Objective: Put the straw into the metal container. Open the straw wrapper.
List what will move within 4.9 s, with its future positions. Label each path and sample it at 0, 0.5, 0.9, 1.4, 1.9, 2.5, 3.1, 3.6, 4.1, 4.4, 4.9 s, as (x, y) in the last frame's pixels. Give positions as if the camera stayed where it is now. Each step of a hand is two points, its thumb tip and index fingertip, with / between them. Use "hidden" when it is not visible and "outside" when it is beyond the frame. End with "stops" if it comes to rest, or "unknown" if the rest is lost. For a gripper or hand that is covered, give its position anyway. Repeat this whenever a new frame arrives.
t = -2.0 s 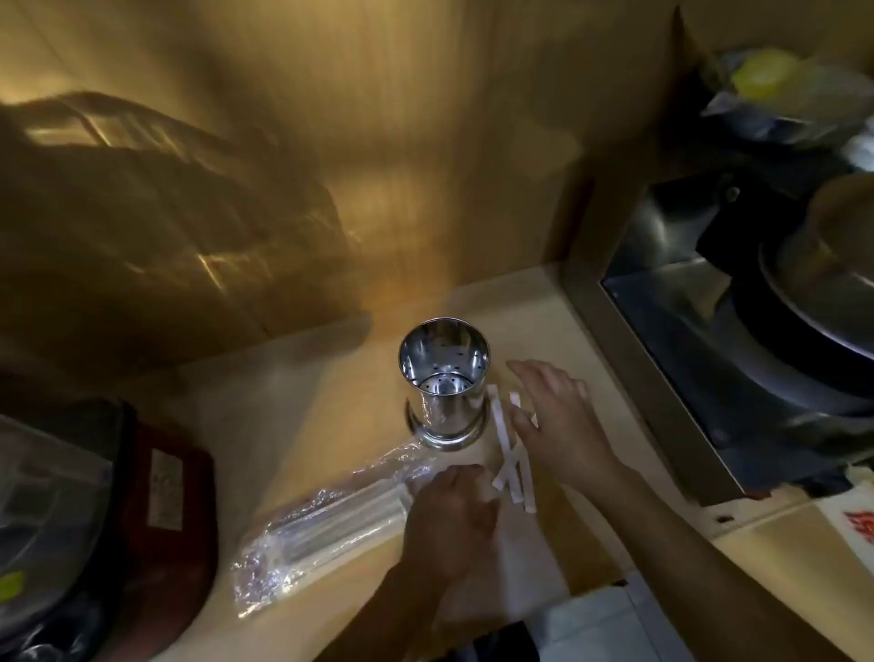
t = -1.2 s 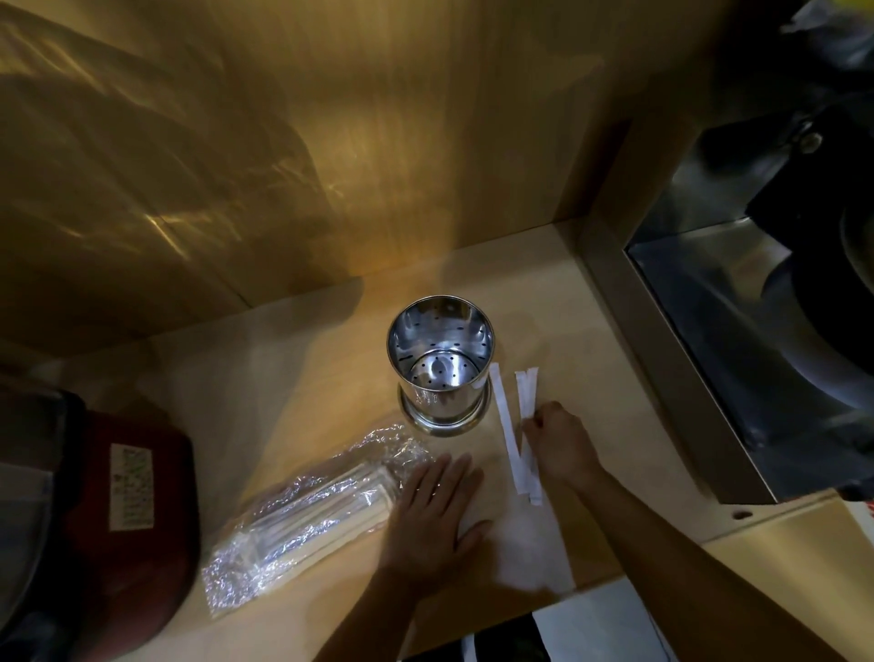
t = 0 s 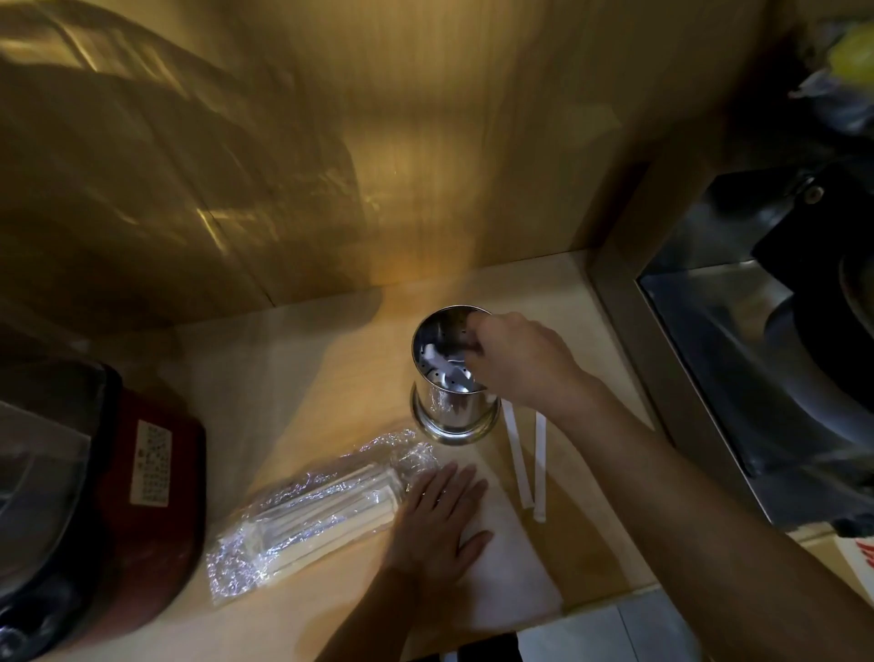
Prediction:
pair of paper-wrapped straws: (529, 455) (529, 455) (523, 464) (614, 275) (476, 341) (465, 348) stops
bundle of paper-wrapped straws: (325, 517) (325, 517) (325, 517) (325, 517) (325, 517) (325, 517) (335, 515) (340, 527) (342, 544) (345, 550) (327, 547)
clear plastic wrapper: (321, 515) (321, 515) (321, 515) (321, 515) (321, 515) (328, 511) (345, 498) (342, 482) (340, 498) (341, 499) (332, 495)
left hand: (486, 536)/(478, 495) (487, 534)/(479, 491) (488, 535)/(479, 496) (490, 541)/(478, 502) (490, 539)/(478, 504) (441, 509)/(444, 488) (323, 540)/(306, 480) (353, 568)/(329, 516) (335, 554)/(323, 505) (333, 580)/(347, 513) (320, 580)/(334, 549)
right hand: (462, 340)/(471, 335) (520, 418)/(546, 418) (510, 444)/(522, 439) (596, 274)/(586, 277) (471, 361)/(467, 356) (390, 376)/(386, 380) (370, 521)/(341, 470) (347, 546)/(355, 522) (366, 480)/(375, 437) (355, 468)/(363, 432) (359, 451)/(354, 455)

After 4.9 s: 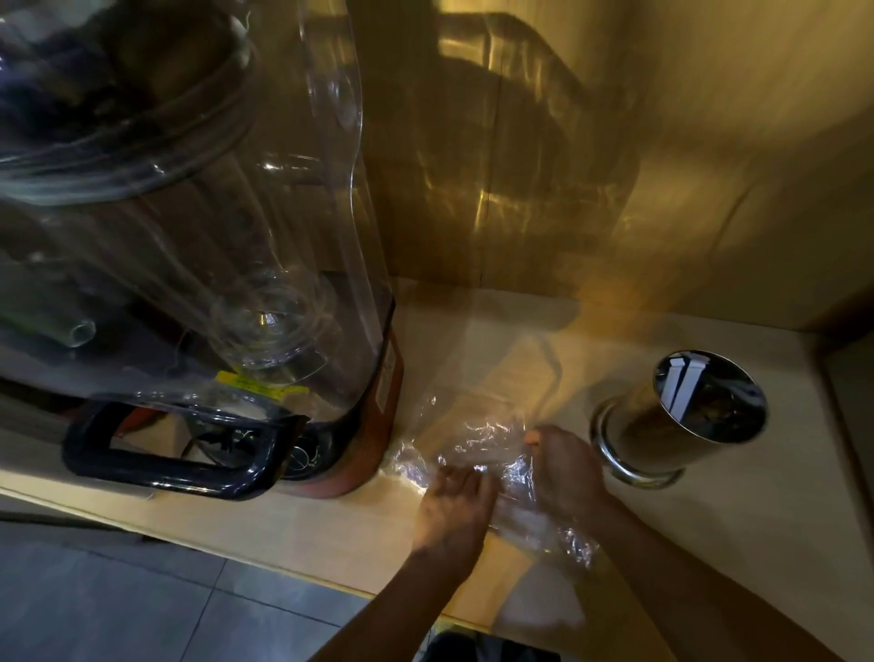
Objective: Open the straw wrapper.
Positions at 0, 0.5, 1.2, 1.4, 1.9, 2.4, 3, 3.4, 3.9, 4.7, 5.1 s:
bundle of paper-wrapped straws: (494, 508) (486, 518) (468, 519) (468, 517) (483, 550) (499, 546) (533, 547) (630, 530) (731, 549) (692, 492) (748, 554)
clear plastic wrapper: (490, 467) (494, 438) (502, 411) (501, 415) (525, 443) (523, 440) (517, 413) (561, 353) (586, 395) (562, 359) (565, 425)
left hand: (477, 533)/(491, 513) (492, 512)/(501, 469) (489, 583)/(495, 523) (486, 582)/(486, 543) (585, 387)/(620, 341) (556, 329)/(569, 333) (710, 337)/(770, 215) (707, 183)/(714, 181) (861, 405)/outside (666, 308)/(669, 307) (547, 352)/(552, 350)
right hand: (534, 439)/(524, 440) (553, 398)/(539, 399) (579, 354)/(576, 359) (579, 358)/(583, 366) (589, 368)/(577, 362) (605, 372)/(670, 303) (621, 354)/(638, 354) (636, 405)/(646, 404) (683, 405)/(689, 413) (744, 441)/(742, 435) (780, 458)/(795, 458)

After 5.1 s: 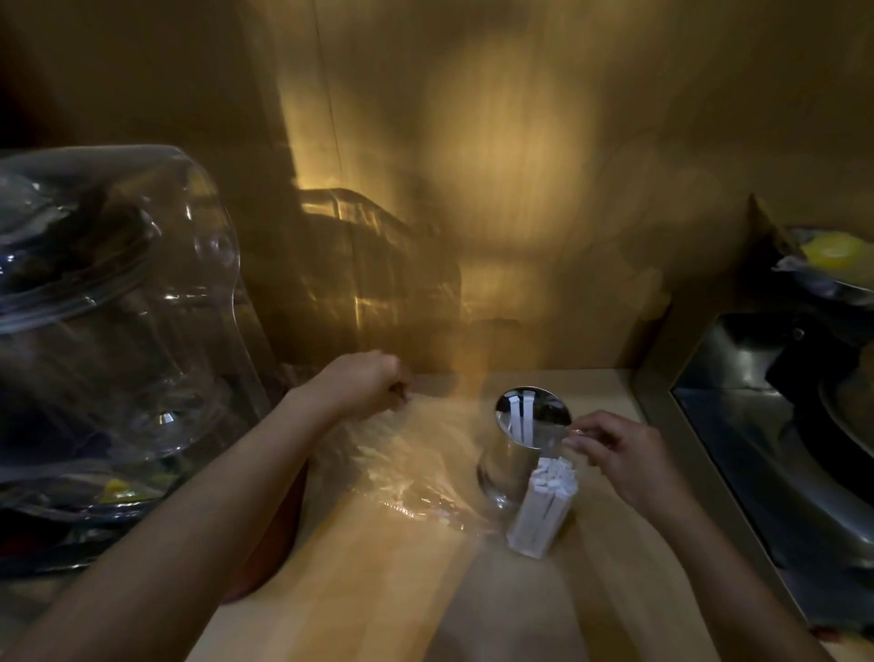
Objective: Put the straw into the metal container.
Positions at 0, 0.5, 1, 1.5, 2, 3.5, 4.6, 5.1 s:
bundle of paper-wrapped straws: (542, 508) (526, 500) (496, 502) (480, 506) (493, 505) (748, 423) (673, 403) (564, 408)
clear plastic wrapper: (434, 461) (432, 470) (451, 448) (453, 444) (456, 460) (740, 325) (648, 308) (623, 291)
left hand: (402, 401)/(407, 400) (387, 404)/(389, 407) (399, 381)/(400, 381) (401, 374)/(408, 367) (535, 424)/(535, 421) (785, 206)/(772, 209) (631, 214)/(624, 211) (589, 222)/(582, 222)
right hand: (565, 443)/(564, 437) (550, 440)/(544, 442) (601, 420)/(597, 419) (601, 439)/(601, 434) (591, 442)/(592, 437) outside (836, 368)/(834, 361) (817, 355)/(818, 331)

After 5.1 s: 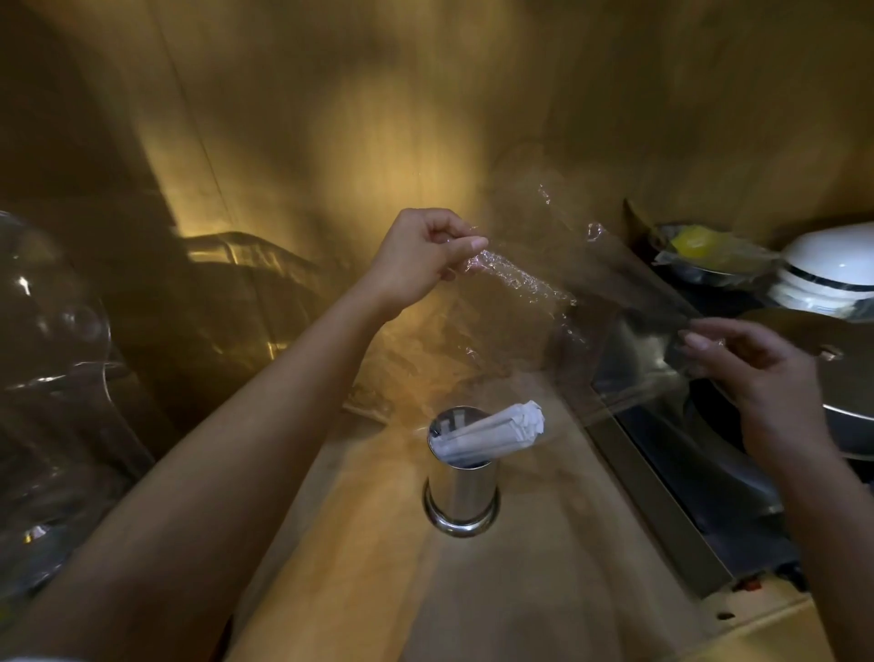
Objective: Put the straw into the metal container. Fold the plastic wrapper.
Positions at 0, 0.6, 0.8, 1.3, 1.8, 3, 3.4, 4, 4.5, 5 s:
bundle of paper-wrapped straws: (488, 434) (490, 434) (486, 433) (458, 435) (458, 435) (458, 435) (458, 435) (461, 434) (453, 428) (457, 446)
clear plastic wrapper: (526, 307) (519, 309) (501, 312) (406, 298) (415, 318) (421, 247) (378, 234) (290, 281) (273, 322) (300, 330)
left hand: (484, 245)/(477, 247) (453, 282)/(448, 281) (400, 315)/(402, 311) (302, 357)/(300, 356) (340, 386)/(334, 378) (323, 323)/(320, 319) (286, 301)/(284, 302) (232, 342)/(229, 343) (217, 380)/(216, 380) (234, 386)/(233, 386)
right hand: (693, 343)/(691, 321) (574, 408)/(571, 402) (571, 382)/(567, 382) (488, 308)/(486, 307) (489, 366)/(488, 358) (517, 299)/(515, 299) (527, 284)/(522, 270) (467, 432)/(481, 380) (437, 436)/(450, 380) (428, 417)/(426, 379)

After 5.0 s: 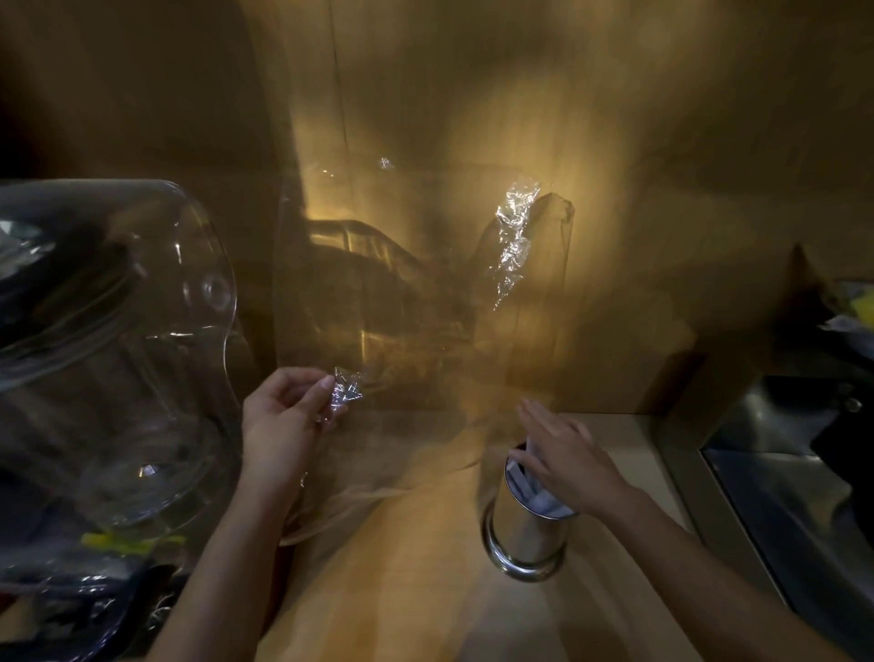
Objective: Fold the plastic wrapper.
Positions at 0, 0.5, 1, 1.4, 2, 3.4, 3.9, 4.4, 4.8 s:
clear plastic wrapper: (403, 334) (417, 332) (420, 290) (428, 316) (459, 362) (470, 469) (447, 496) (447, 492) (468, 482)
left hand: (331, 377)/(331, 379) (346, 368)/(346, 367) (351, 348)/(350, 343) (337, 348)/(338, 379) (337, 375)/(352, 372) (374, 431)/(362, 428) (425, 415)/(428, 412) (404, 412)/(392, 404) (375, 418)/(446, 428)
right hand: (510, 447)/(513, 404) (513, 468)/(517, 422) (538, 333)/(531, 331) (532, 349)/(524, 357) (579, 399)/(559, 380) (578, 436)/(571, 418) (514, 473)/(502, 409) (525, 471)/(529, 464) (541, 474)/(542, 458)

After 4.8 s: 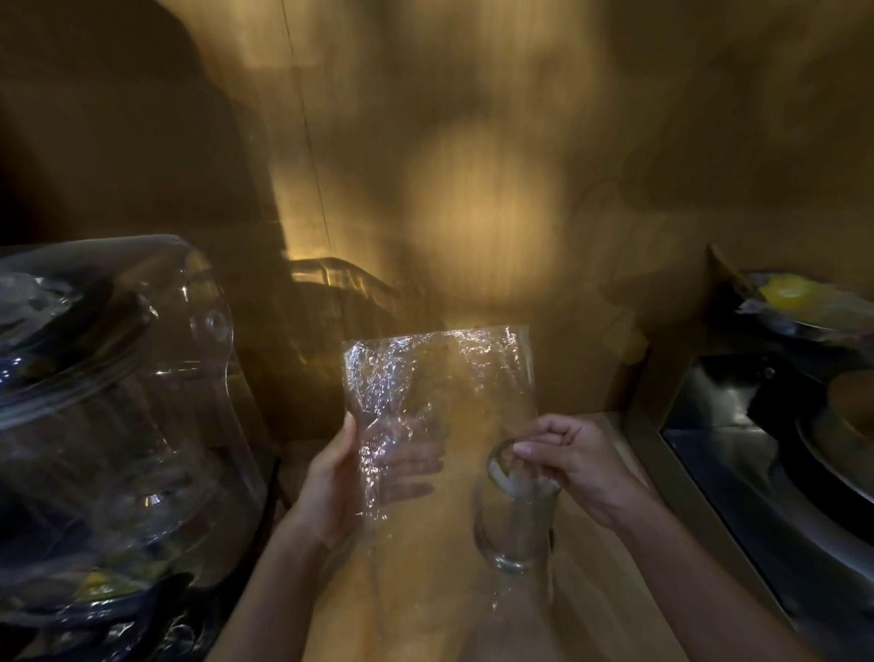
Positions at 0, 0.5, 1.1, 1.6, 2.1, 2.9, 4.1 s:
clear plastic wrapper: (451, 464) (466, 472) (476, 510) (473, 524) (495, 554) (419, 536) (400, 547)
left hand: (366, 409)/(427, 421) (416, 464)/(401, 464) (390, 466)/(403, 459) (370, 469)/(389, 474) (480, 536)/(478, 523) (399, 524)/(399, 517) (389, 572)/(372, 543)
right hand: (513, 453)/(513, 440) (529, 459)/(529, 450) (541, 471)/(533, 462) (521, 463)/(521, 453) (490, 482)/(467, 414) (446, 560)/(463, 483) (419, 567)/(425, 535)

